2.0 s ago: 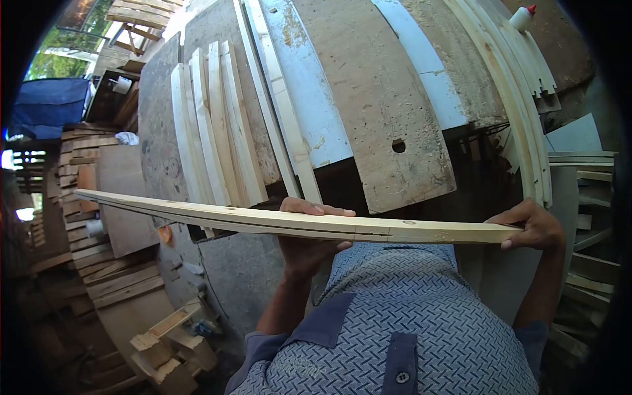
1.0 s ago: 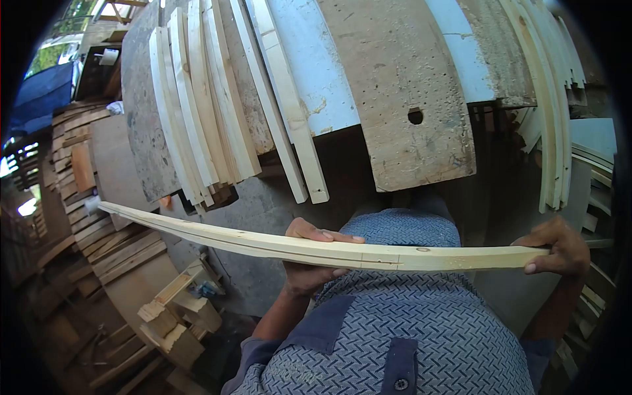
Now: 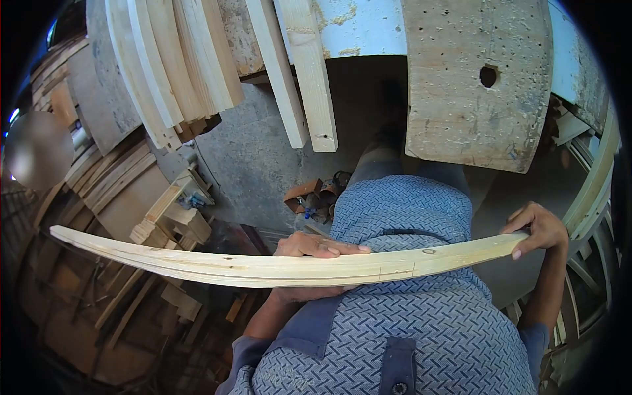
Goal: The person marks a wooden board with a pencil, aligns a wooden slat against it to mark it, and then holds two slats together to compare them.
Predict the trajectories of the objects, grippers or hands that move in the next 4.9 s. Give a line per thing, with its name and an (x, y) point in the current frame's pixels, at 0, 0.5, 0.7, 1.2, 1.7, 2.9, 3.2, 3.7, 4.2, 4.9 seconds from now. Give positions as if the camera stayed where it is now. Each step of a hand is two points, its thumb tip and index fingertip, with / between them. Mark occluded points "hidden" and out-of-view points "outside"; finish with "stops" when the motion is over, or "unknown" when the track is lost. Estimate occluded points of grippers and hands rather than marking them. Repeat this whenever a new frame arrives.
long pale wooden slat: hidden hidden hidden hidden hidden hidden hidden hidden (583, 246) (536, 200)
left hand: (353, 284)/(334, 250) (355, 283)/(337, 252) (358, 283)/(335, 252) (357, 308)/(333, 279) unknown
right hand: (515, 264)/(502, 235) (515, 264)/(503, 236) (515, 266)/(503, 238) (520, 294)/(515, 261) (519, 284)/(526, 244) unknown

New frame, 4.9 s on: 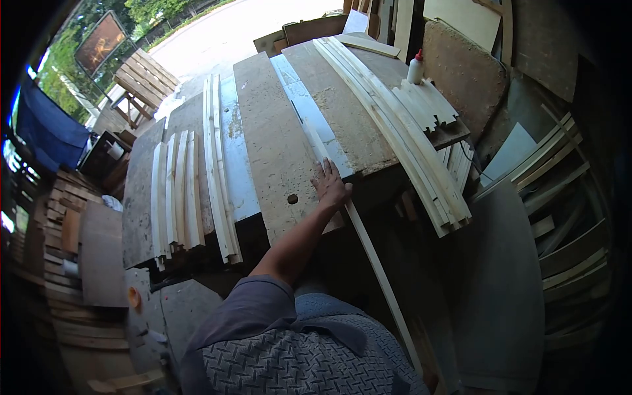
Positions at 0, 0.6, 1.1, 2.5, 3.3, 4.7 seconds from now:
long pale wooden slat: (359, 227) (348, 223) (345, 215) (324, 170) (312, 144) (316, 152)
left hand: (350, 185)/(329, 160) (335, 175)/(319, 154) (331, 168)/(316, 148) (309, 127)/(300, 114) (302, 112)/(293, 100) (307, 125)/(300, 114)
right hand: (402, 359)/(407, 359) (400, 355)/(401, 360) (399, 349)/(400, 357) (333, 199)/(340, 191) (321, 170)/(326, 164) (324, 179)/(328, 174)

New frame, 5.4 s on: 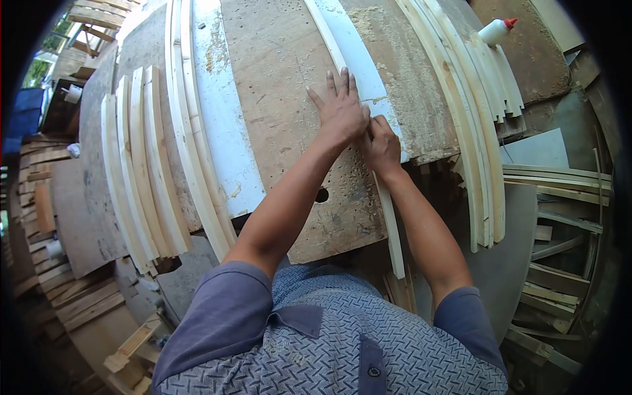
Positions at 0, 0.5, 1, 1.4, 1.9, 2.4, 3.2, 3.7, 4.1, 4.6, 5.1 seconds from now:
long pale wooden slat: (355, 104) (358, 105) (351, 93) (343, 74) (340, 63) (337, 58) (390, 92) (340, 156) (227, 149) (185, 136) (179, 130)
left hand: (365, 105)/(348, 74) (359, 95)/(343, 63) (347, 64)/(333, 38) (335, 41)/(323, 18) unknown
right hand: (360, 126)/(364, 125) (377, 174)/(384, 158) (367, 146)/(373, 140) (357, 115)/(363, 109) (348, 93)/(357, 89) (346, 87)/(354, 83) (422, 141)/(409, 159) (375, 236)/(354, 240) (414, 213)/(395, 213) (497, 178)/(491, 176) (477, 187)/(493, 178)

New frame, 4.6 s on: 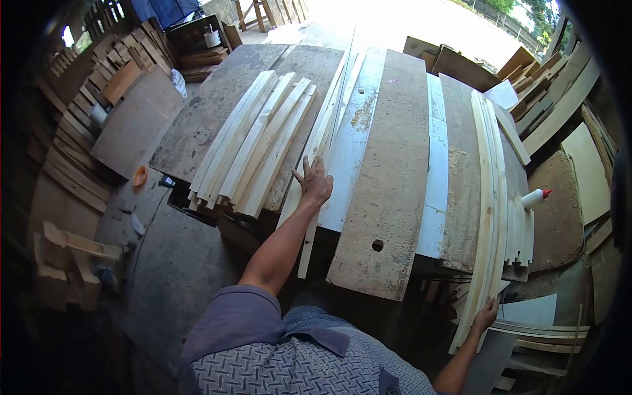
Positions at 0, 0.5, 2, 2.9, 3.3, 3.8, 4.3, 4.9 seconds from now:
long pale wooden slat: hidden hidden (486, 202) (484, 230) (466, 267) (445, 296) (418, 300) (405, 294)
right hand: (492, 296)/(487, 296) (474, 300)/(489, 297) (474, 302)/(486, 290) (457, 317)/(469, 309) (426, 354)/(427, 348) outside outside outside

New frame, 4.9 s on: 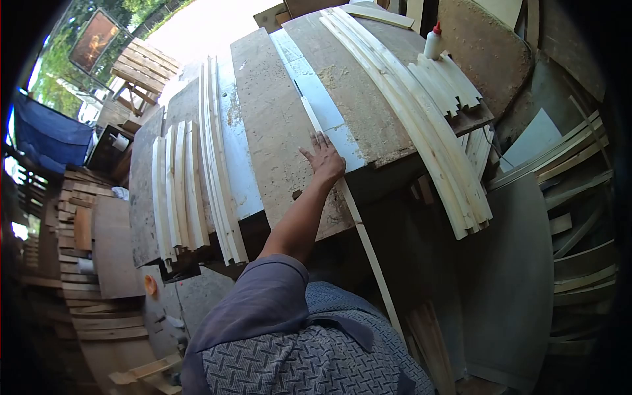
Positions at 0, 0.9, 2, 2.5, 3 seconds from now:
long pale wooden slat: (355, 217) (346, 194) (335, 164) (329, 143) (323, 133)
left hand: (339, 158)/(323, 135) (325, 133)/(313, 115) (313, 111)/(304, 96) (309, 98)/(298, 86) (310, 129)/(312, 116)
right hand: (393, 357)/(401, 350) (394, 347)/(403, 338) (336, 181)/(342, 174) (327, 161)/(333, 154) (318, 140)/(323, 135)

